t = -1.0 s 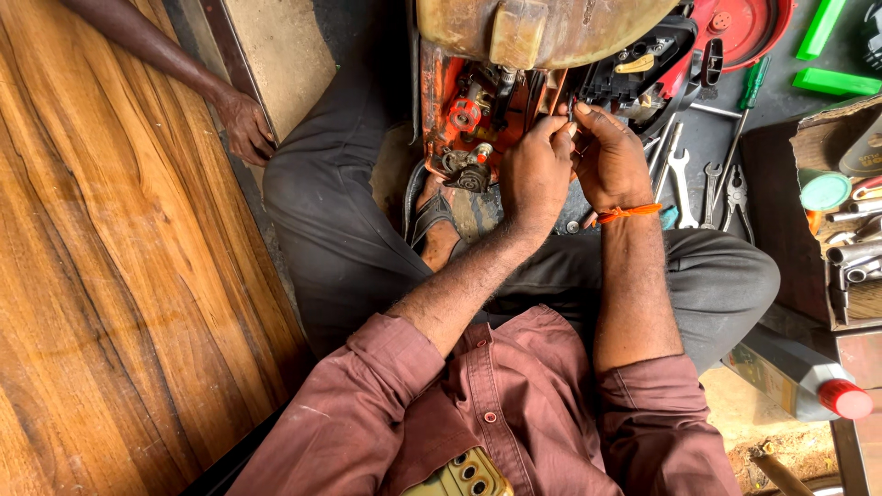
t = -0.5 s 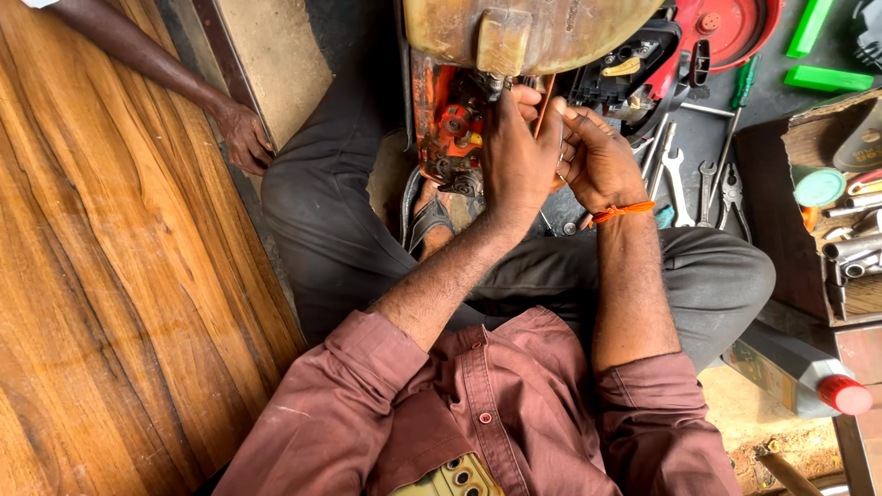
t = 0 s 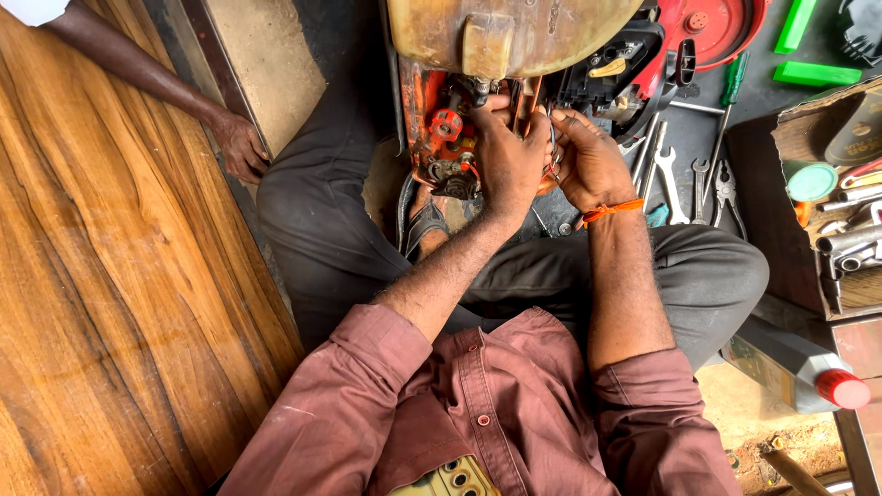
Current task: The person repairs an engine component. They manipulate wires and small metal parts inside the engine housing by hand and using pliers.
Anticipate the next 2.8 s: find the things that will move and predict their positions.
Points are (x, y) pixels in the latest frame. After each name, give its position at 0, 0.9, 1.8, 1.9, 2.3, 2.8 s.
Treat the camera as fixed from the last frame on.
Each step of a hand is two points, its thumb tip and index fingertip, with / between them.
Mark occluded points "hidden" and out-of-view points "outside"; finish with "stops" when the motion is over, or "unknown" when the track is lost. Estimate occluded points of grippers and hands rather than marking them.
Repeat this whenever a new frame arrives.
left hand: (545, 108)/(522, 106) (546, 104)/(535, 122) (557, 110)/(535, 122) (557, 111)/(535, 122) (558, 113)/(531, 120) (560, 113)/(538, 109)
right hand: (560, 114)/(550, 115) (563, 123)/(551, 121) (554, 140)/(554, 143) (553, 142)/(557, 143) (549, 146)/(558, 148) (557, 135)/(559, 139)

